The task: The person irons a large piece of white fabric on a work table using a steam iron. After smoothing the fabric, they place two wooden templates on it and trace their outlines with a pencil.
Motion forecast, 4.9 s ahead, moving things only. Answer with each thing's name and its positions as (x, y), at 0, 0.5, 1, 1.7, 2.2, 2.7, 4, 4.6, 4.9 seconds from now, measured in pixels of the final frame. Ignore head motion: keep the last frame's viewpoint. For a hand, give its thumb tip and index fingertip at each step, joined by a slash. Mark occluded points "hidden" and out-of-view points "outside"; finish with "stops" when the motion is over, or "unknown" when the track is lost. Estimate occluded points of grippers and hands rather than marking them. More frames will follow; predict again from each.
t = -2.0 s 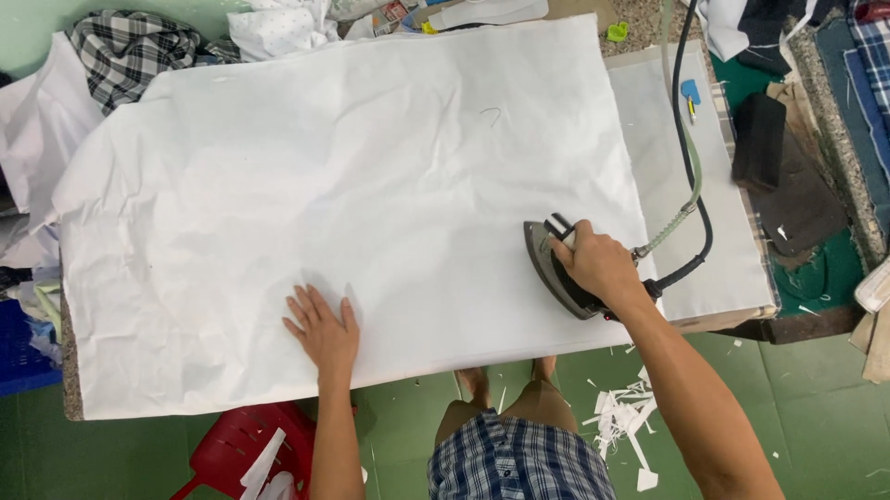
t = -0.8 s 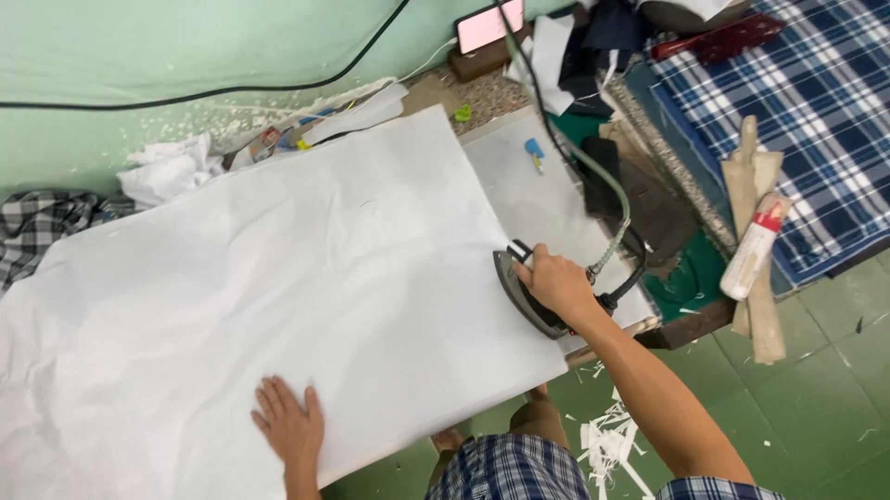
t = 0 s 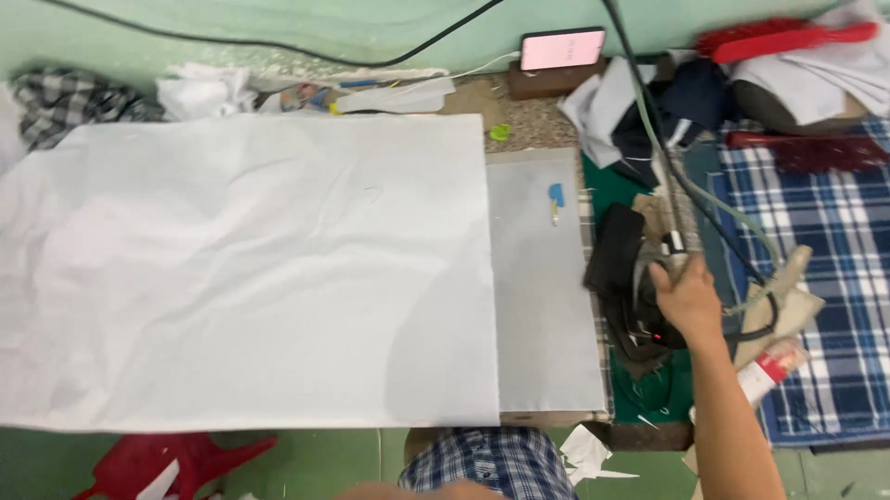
short yellow pencil: (553, 211) (547, 211) (464, 264) stops
curved tan template with rounded ends: hidden hidden hidden hidden hidden (773, 393) (277, 250) (289, 255) (284, 254)
wide tan template strips: (762, 333) (762, 333) (762, 333) (743, 387) (752, 392) (754, 413) (307, 272) (324, 277) (343, 287)
white and red flat package: (762, 375) (762, 375) (762, 375) (762, 375) (730, 366) hidden hidden (701, 368) (701, 368)
left hand: outside (451, 415)/(492, 378) (410, 324)/(389, 292) (453, 332)/(439, 297) (602, 414)/(606, 384) (731, 494)/(730, 448) (291, 292)/(290, 290) (295, 283)/(285, 265) (316, 280)/(307, 282)
right hand: (655, 271)/(689, 270) (543, 223)/(556, 225) (472, 266)/(480, 268) (707, 444)/(723, 455) (713, 439)/(710, 432) (680, 491)/outside (375, 257)/(371, 246) (338, 281)/(341, 264) (362, 297)/(362, 297)

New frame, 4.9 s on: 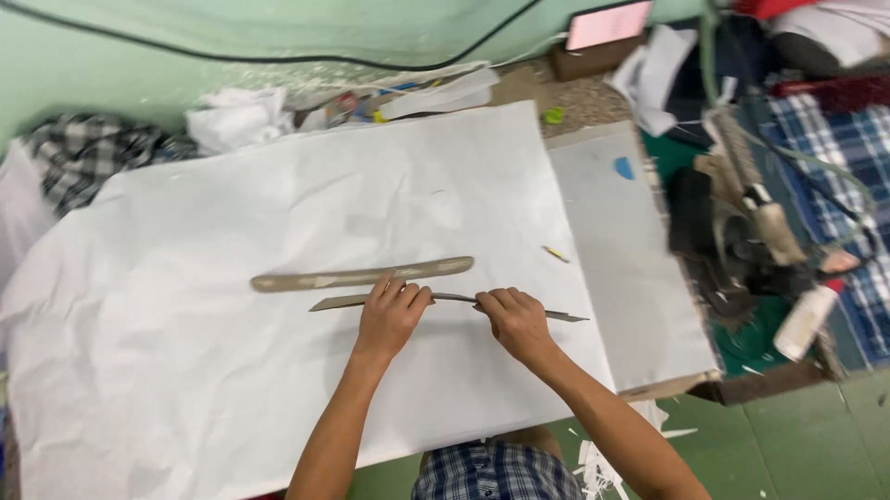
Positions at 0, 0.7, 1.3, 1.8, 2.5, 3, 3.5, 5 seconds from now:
short yellow pencil: (556, 254) (556, 254) (544, 256) (544, 288) (623, 331) (808, 460) outside (507, 265)
curved tan template with rounded ends: (363, 276) (363, 276) (363, 276) (362, 279) (470, 314) (377, 245) stops
rounded tan template with white tape patches: hidden hidden hidden hidden hidden hidden (845, 393) (470, 312)
wide tan template strips: (452, 297) (851, 329) (835, 328) (835, 328) (835, 328) (835, 328) (849, 317) (779, 369)
left hand: (434, 294)/(427, 298) outside (495, 326)/(497, 319) (375, 284)/(362, 278) (489, 333)/(496, 314) (755, 420)/(752, 416) (817, 391)/(801, 397) (273, 322)/(257, 306)
right hand: (484, 303)/(483, 303) (849, 341)/(858, 338) (550, 269)/(557, 253) (544, 290)/(546, 282) (627, 333)/(639, 313) (811, 444)/(831, 453) outside (482, 274)/(502, 248)

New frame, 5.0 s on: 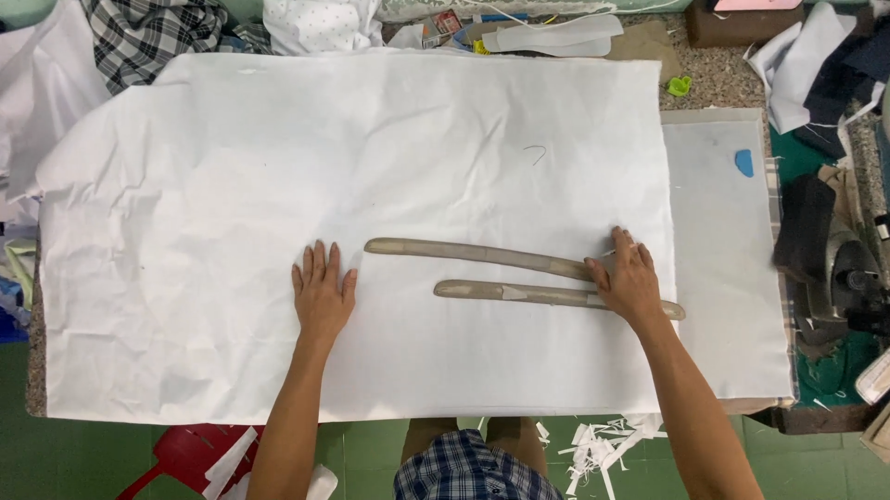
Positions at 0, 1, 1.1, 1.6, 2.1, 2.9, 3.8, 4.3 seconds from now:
short yellow pencil: (610, 253) hidden hidden (646, 323) (634, 326) (642, 326) hidden hidden
rounded tan template with white tape patches: (559, 296) (541, 239) (541, 239) (541, 239) (537, 261) (485, 325) (543, 363) (544, 361)
large white fabric: (362, 239) (348, 207) (348, 208) (374, 222) stops
left hand: (353, 268)/(335, 247) (415, 348)/(383, 315) (398, 353)/(363, 321) (472, 302)/(470, 284) (517, 271)/(505, 258) (467, 337)/(454, 329) (530, 376)/(532, 356) (534, 375)/(533, 350)
right hand: (590, 259)/(616, 235) (468, 361)/(479, 321) (514, 355)/(530, 317) (634, 326)/(651, 297) (621, 329)/(632, 305) (633, 327)/(645, 306) (626, 398)/(642, 375) (629, 393)/(646, 370)

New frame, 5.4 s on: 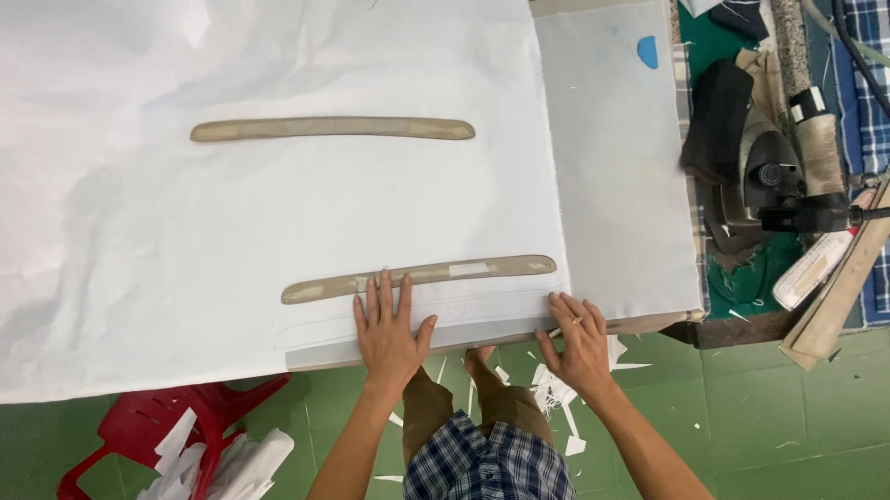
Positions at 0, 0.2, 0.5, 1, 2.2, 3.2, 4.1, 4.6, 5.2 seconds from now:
short yellow pencil: (555, 332) (553, 291) (544, 272) (543, 274) (503, 210) (407, 253) hidden hidden (562, 258)
rounded tan template with white tape patches: (419, 274) (421, 270) (420, 270) (418, 274) (417, 268) (408, 269) (409, 267) (418, 266) (435, 265)
left hand: (436, 314)/(407, 277) (438, 311)/(408, 274) (436, 308)/(408, 273) (427, 309)/(399, 274) (480, 307)/(447, 271) (470, 308)/(442, 274) (469, 300)/(458, 266) (555, 291)/(546, 261) (542, 288)/(552, 263)
right hand: (536, 326)/(548, 306) (540, 286)/(545, 268) (528, 268)/(533, 249) (528, 272)/(532, 249) (501, 222)/(505, 197) (415, 254)/(410, 249) (514, 248)/(509, 258) (520, 243)/(515, 257) (582, 271)/(575, 278)

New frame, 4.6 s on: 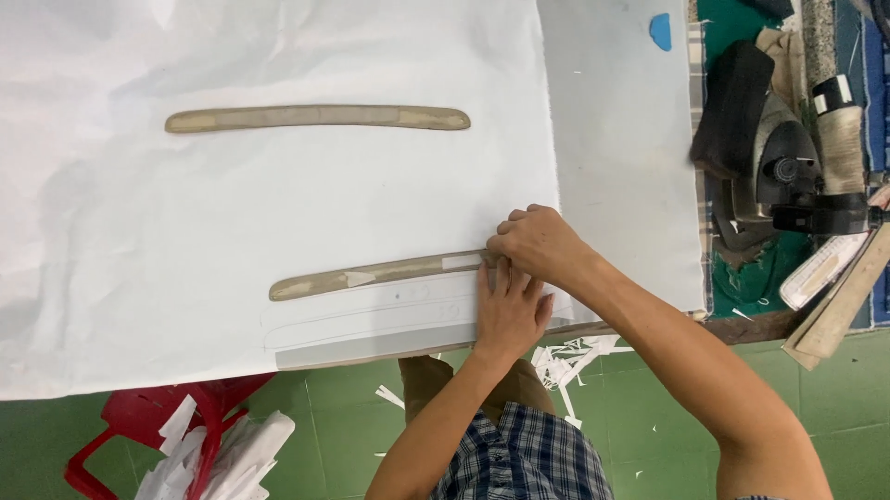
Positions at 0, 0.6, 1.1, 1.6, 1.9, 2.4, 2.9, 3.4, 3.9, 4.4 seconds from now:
short yellow pencil: hidden (558, 258) (437, 297) (501, 276) (538, 264) (599, 245) (527, 256) (495, 256) (493, 263) (486, 269)
rounded tan template with white tape patches: (406, 268) (420, 268) (436, 269) (449, 268) (439, 271) (409, 269) (410, 272) (409, 273) (411, 270) (402, 269)
left hand: (550, 293)/(541, 262) (537, 290)/(547, 263) (468, 256)/(549, 260) (471, 250)/(545, 258) (480, 247)/(546, 262) (481, 267)/(537, 254) (398, 312)/(367, 285) (387, 318)/(357, 287) (359, 317)/(321, 287) (359, 314)/(313, 287)
right hand: (514, 242)/(509, 257) (579, 272)/(572, 278) (436, 301)/(435, 290) (368, 294)/(377, 310) (482, 278)/(482, 271) (606, 256)/(609, 243) (525, 275)/(524, 258) (490, 289)/(488, 269) (482, 299)/(484, 268) (478, 301)/(473, 278)

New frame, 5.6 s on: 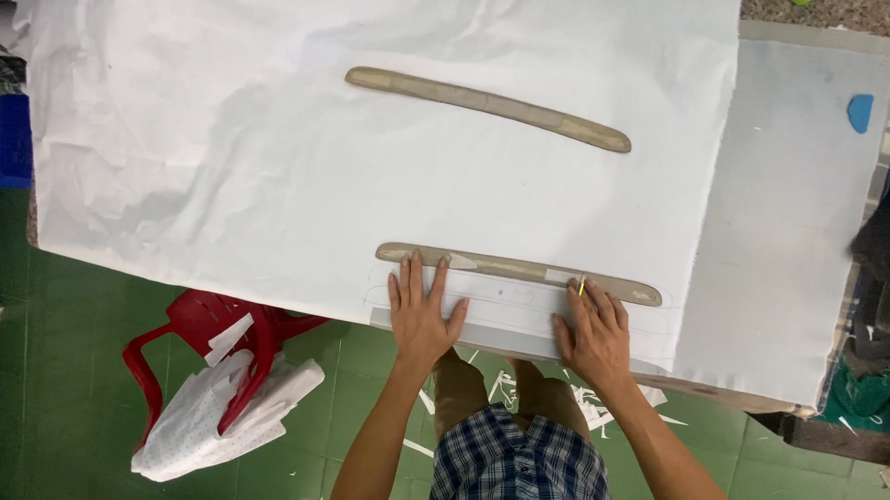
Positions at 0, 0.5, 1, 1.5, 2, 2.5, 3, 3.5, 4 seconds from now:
short yellow pencil: (581, 287) (581, 285) (582, 275) (578, 280) (425, 246) (364, 243) (367, 244) (608, 258) (388, 265)
rounded tan template with white tape patches: (520, 269) (512, 267) (509, 266) (510, 266) (502, 266) (464, 265) (465, 264) (509, 267) (522, 268)
left hand: (467, 296)/(445, 259) (459, 294)/(437, 257) (452, 294)/(432, 256) (459, 292)/(439, 257) (461, 292)/(436, 256) (451, 303)/(435, 257) (450, 301)/(440, 260) (432, 286)/(450, 258) (406, 244)/(458, 260)
right hand: (557, 316)/(566, 289) (556, 314)/(565, 289) (557, 312)/(570, 279) (560, 307)/(563, 286) (440, 249)/(433, 239) (363, 237)/(368, 238) (369, 239)/(383, 240) (611, 275)/(603, 263) (391, 274)/(392, 267)

